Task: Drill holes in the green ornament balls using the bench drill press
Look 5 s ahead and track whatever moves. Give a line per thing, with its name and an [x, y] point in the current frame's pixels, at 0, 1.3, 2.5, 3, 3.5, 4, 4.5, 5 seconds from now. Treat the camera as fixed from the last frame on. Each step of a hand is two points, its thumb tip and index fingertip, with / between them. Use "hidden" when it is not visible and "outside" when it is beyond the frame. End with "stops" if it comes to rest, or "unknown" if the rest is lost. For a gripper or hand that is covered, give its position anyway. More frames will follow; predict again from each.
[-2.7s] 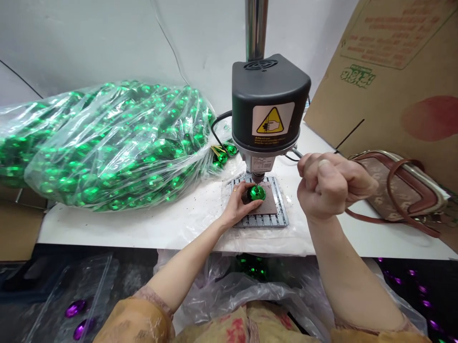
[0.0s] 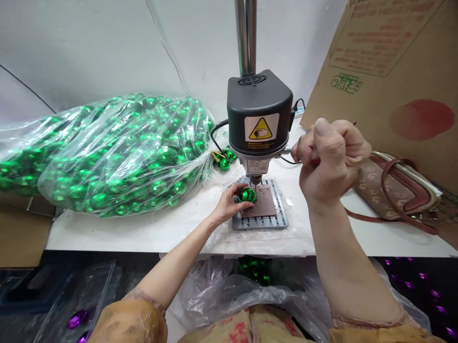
green ornament ball: [248, 195] [257, 196] [256, 195] [251, 202] hidden hidden hidden hidden
green ornament ball: [224, 165] [224, 165] [224, 165] [224, 165] [224, 165] [230, 176] [237, 187] [246, 191]
left hand: [254, 203]/[248, 186] [264, 203]/[253, 189] [264, 203]/[254, 189] [262, 208]/[249, 196] [241, 220]/[245, 214] unknown
right hand: [320, 122]/[316, 158] [315, 142]/[322, 171] [301, 176]/[313, 194] [315, 115]/[321, 154] [315, 118]/[320, 155] [314, 121]/[319, 156] [317, 122]/[320, 157] [319, 124]/[319, 158]

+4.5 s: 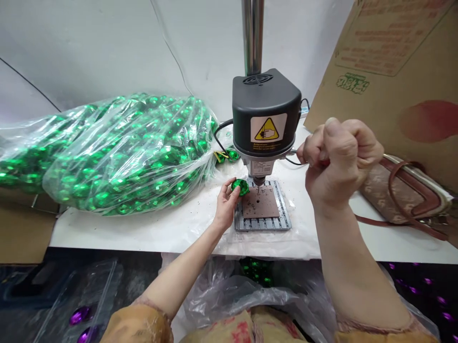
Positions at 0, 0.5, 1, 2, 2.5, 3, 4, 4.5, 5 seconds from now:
drill press feed lever: [296, 152] [297, 152] [298, 152] [297, 155] [296, 158] [297, 160] [298, 148] [294, 144] [294, 143]
green ornament ball: [240, 188] [250, 192] [258, 195] [262, 196] [262, 195] [261, 195] [264, 283] hidden hidden
green ornament ball: hidden hidden hidden hidden hidden hidden [233, 155] [233, 155] [239, 170]
left hand: [239, 186]/[236, 179] [252, 194]/[245, 186] [261, 201]/[251, 184] [266, 206]/[258, 190] [266, 205]/[258, 190] [266, 205]/[257, 190] [260, 301]/[280, 296] [230, 164]/[234, 160] unknown
right hand: [327, 123]/[328, 159] [330, 125]/[328, 160] [331, 127]/[330, 160] [321, 154]/[328, 182] [311, 170]/[324, 192] [308, 176]/[320, 197] [318, 96]/[328, 135] [318, 101]/[325, 137] [321, 99]/[327, 138]

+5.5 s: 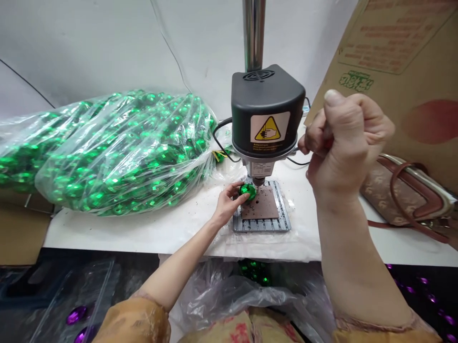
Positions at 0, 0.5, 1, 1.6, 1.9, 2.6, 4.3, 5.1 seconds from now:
drill press feed lever: [298, 148] [300, 149] [300, 153] [299, 156] [298, 158] [298, 160] [297, 146] [300, 151]
green ornament ball: [248, 191] [257, 198] [260, 198] [260, 197] [260, 197] [259, 198] hidden hidden
green ornament ball: [220, 157] [220, 157] [220, 157] [220, 157] [220, 157] [220, 157] [227, 161] [247, 187]
left hand: [249, 193]/[244, 183] [259, 202]/[253, 189] [264, 205]/[256, 189] [264, 205]/[255, 190] [265, 205]/[256, 189] [265, 205]/[256, 189] [236, 166]/[231, 158] [248, 190]/[241, 180]
right hand: [327, 96]/[334, 138] [332, 92]/[334, 140] [334, 112]/[333, 156] [323, 156]/[333, 185] [316, 167]/[328, 192] [312, 175]/[327, 199] [328, 103]/[329, 146] [332, 98]/[333, 146]

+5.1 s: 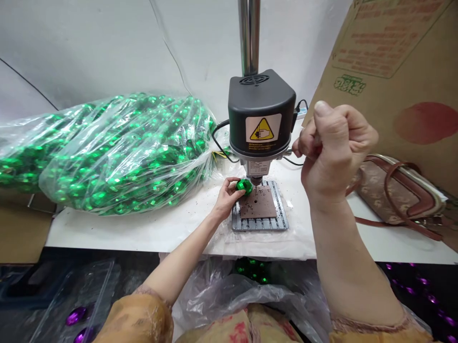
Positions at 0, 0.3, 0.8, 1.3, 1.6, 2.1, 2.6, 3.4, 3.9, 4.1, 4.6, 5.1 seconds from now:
green ornament ball: [245, 186] [249, 189] [254, 193] [259, 198] [258, 197] [257, 197] [257, 196] [256, 197] [246, 276] hidden hidden hidden
left hand: [246, 189]/[239, 180] [252, 194]/[244, 184] [256, 200]/[249, 187] [262, 207]/[254, 191] [262, 205]/[254, 191] [261, 206]/[254, 190] [262, 206]/[254, 190] [262, 206]/[254, 190] [251, 292]/[268, 289] [241, 265]/[252, 258] unknown
right hand: [319, 102]/[322, 145] [323, 102]/[323, 145] [325, 101]/[325, 146] [324, 104]/[324, 147] [321, 111]/[323, 152] [316, 147]/[324, 178] [308, 167]/[320, 192] [310, 99]/[320, 133] [311, 96]/[322, 132] [312, 101]/[320, 132] [307, 102]/[318, 138] [308, 102]/[318, 138]

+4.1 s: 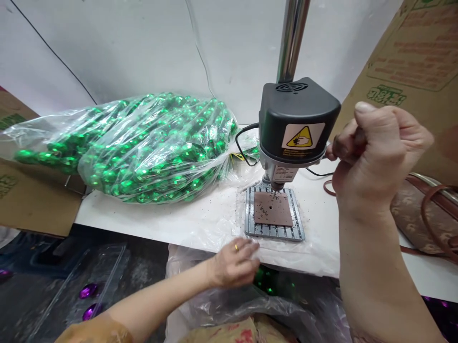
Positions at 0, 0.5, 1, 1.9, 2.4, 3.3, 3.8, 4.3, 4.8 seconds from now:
drill press feed lever: [326, 155] [322, 157] [322, 158] [326, 158] [327, 160] [328, 159] [326, 165] [324, 166] [323, 169]
green ornament ball: hidden hidden [244, 163] [255, 187] [264, 192] [275, 202] stops
right hand: [357, 109]/[363, 142] [353, 110]/[361, 147] [354, 110]/[362, 148] [363, 106]/[369, 143] [371, 99]/[373, 143] [367, 104]/[372, 145] [365, 149]/[361, 185] [353, 172]/[356, 200] [338, 185]/[352, 207]

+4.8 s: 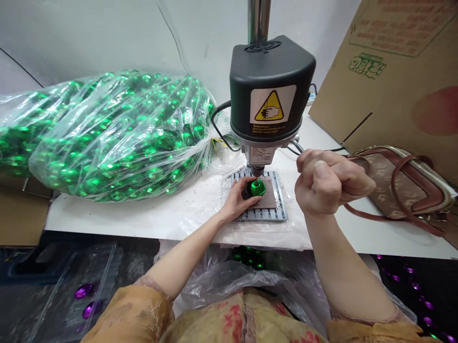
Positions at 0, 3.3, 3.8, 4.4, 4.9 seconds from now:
drill press feed lever: [298, 149] hidden hidden [294, 147] [295, 139]
green ornament ball: hidden [219, 159] [219, 159] [220, 175] [222, 173]
green ornament ball: hidden hidden hidden [225, 163] [225, 151]
left hand: [261, 197]/[256, 180] [244, 142]/[240, 140] [238, 158]/[235, 153] [230, 169]/[232, 157] [228, 180]/[230, 165]

